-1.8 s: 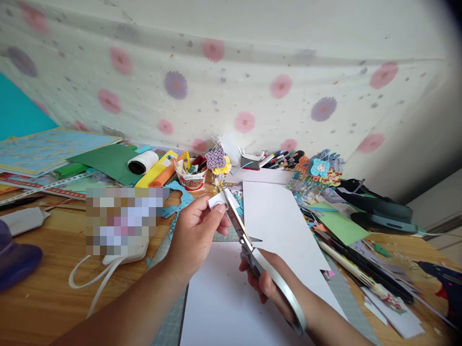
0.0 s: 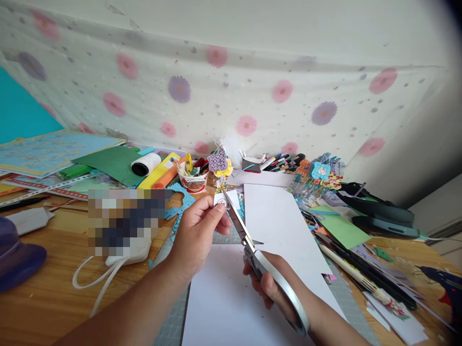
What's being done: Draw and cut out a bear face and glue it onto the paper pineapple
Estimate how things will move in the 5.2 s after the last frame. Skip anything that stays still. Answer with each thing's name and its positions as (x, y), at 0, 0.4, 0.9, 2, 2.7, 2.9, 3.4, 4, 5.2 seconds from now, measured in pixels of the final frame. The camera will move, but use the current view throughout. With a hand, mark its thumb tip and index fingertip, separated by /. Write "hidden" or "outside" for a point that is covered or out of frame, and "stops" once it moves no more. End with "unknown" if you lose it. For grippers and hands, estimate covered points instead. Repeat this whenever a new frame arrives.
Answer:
left hand: (225, 204)/(224, 218) (224, 203)/(222, 216) (220, 200)/(218, 210) (220, 200)/(218, 212) (226, 207)/(224, 220) (226, 207)/(224, 220) (221, 203)/(221, 213) (218, 201)/(220, 210) (224, 203)/(224, 214)

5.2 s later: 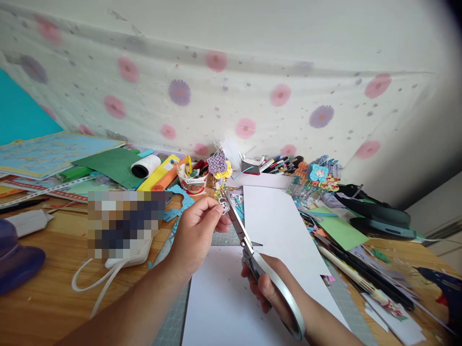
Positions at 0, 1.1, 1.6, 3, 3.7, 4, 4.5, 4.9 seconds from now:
silver scissors: (251, 256) (251, 253) (263, 240) stops
small paper bear face: (224, 206) (222, 204) (227, 204) (314, 326) (267, 310) (251, 280) (246, 236) (261, 277)
left hand: (224, 205)/(224, 215) (221, 202)/(219, 211) (226, 201)/(221, 210) (316, 337)/(307, 306) (272, 324)/(265, 301) (254, 285)/(248, 272) (246, 238)/(245, 236) (255, 281)/(263, 277)
right hand: (261, 279)/(244, 280) (261, 273)/(248, 281) (252, 246)/(265, 257) (327, 334)/(327, 341) (362, 316)/(351, 315) (325, 265)/(316, 257) (271, 196)/(267, 196) (252, 193)/(251, 193)

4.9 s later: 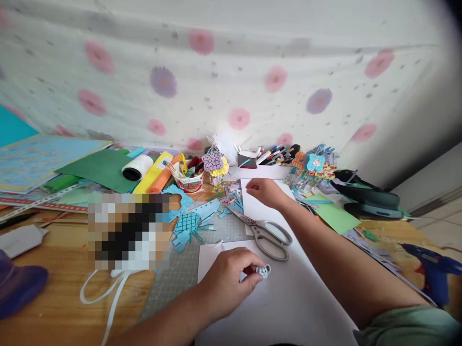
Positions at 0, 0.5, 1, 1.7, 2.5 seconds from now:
small paper bear face: (263, 272) (255, 258) (253, 253) (257, 258) (256, 254)
white paper sheet with cut corner: (266, 211) (273, 207) (366, 158) (248, 201) (252, 208)
left hand: (257, 276)/(265, 273) (253, 260)/(256, 258) (252, 256)/(253, 253) (254, 260)/(256, 258) (254, 257)/(256, 253)
right hand: (250, 188)/(248, 188) (294, 201)/(295, 193) (402, 185)/(429, 152) (253, 223)/(249, 217) (254, 261)/(253, 249)

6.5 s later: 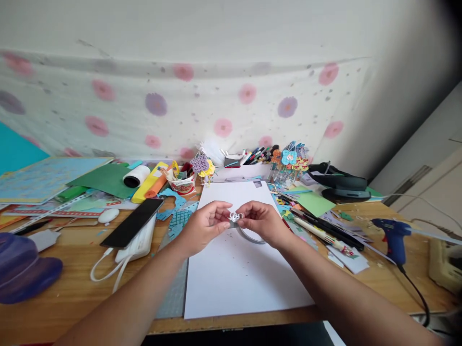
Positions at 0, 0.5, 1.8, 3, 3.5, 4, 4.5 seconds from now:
small paper bear face: (234, 217) (231, 224) (236, 241) (256, 299) (240, 310) (238, 298) (230, 263)
white paper sheet with cut corner: (237, 195) (237, 195) (239, 167) (235, 204) stops
teal paper pineapple: (180, 219) (180, 219) (180, 219) (180, 219) (181, 219) (179, 210) (245, 257)
left hand: (231, 223)/(232, 207) (231, 224)/(229, 223) (232, 243)/(236, 241) (253, 303)/(257, 297) (242, 325)/(240, 310) (233, 304)/(238, 298) (227, 261)/(230, 260)
right hand: (236, 223)/(239, 215) (234, 227)/(235, 222) (280, 157)/(275, 154) (224, 232)/(214, 225) (189, 228)/(193, 226) (192, 204)/(191, 204) (271, 265)/(261, 267)

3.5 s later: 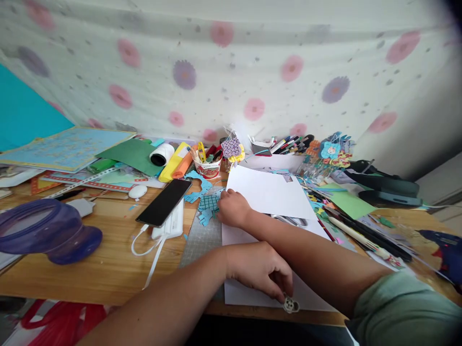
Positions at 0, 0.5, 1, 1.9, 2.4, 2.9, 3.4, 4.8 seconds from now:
small paper bear face: (290, 306) (285, 292) (278, 257) (291, 254) (287, 256) (289, 261) (280, 241) (270, 210)
teal paper pineapple: (209, 203) (213, 194) (291, 252) (279, 255) (279, 254) (281, 251) (281, 240) (266, 220)
left hand: (297, 322)/(288, 305) (280, 298)/(285, 293) (276, 255)/(277, 253) (286, 253)/(288, 255) (282, 254)/(284, 256) (285, 257)/(288, 258) (275, 237)/(279, 240) (273, 210)/(266, 210)
right hand: (218, 212)/(221, 210) (228, 189)/(226, 189) (320, 264)/(306, 264) (307, 248)/(298, 240) (308, 247)/(299, 241) (296, 231)/(289, 235) (289, 219)/(284, 219) (270, 211)/(273, 195)

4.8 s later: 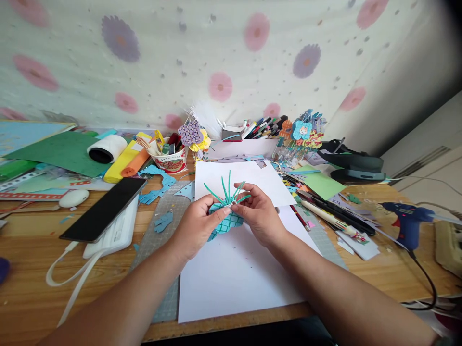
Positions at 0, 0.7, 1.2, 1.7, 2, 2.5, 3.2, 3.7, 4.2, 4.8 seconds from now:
small paper bear face: (231, 207) (229, 210) (227, 211) (227, 214) (223, 210) (224, 209) (223, 213) (225, 217) (226, 217) (235, 216)
teal paper pineapple: (226, 219) (224, 223) (223, 223) (221, 227) (217, 224) (218, 222) (217, 227) (222, 230) (223, 232) (233, 226)
left hand: (233, 206)/(228, 207) (229, 206)/(220, 215) (228, 203)/(222, 214) (231, 210)/(227, 214) (228, 205)/(221, 214) (229, 204)/(221, 208) (230, 208)/(220, 216) (232, 212)/(223, 219) (231, 211)/(226, 220) (237, 216)/(234, 219)
right hand: (229, 208)/(236, 188) (232, 207)/(234, 192) (226, 212)/(233, 192) (233, 209)/(235, 194) (235, 205)/(236, 190) (324, 205)/(314, 203) (320, 216)/(312, 210) (239, 218)/(246, 192) (227, 219)/(234, 194) (281, 213)/(281, 207)

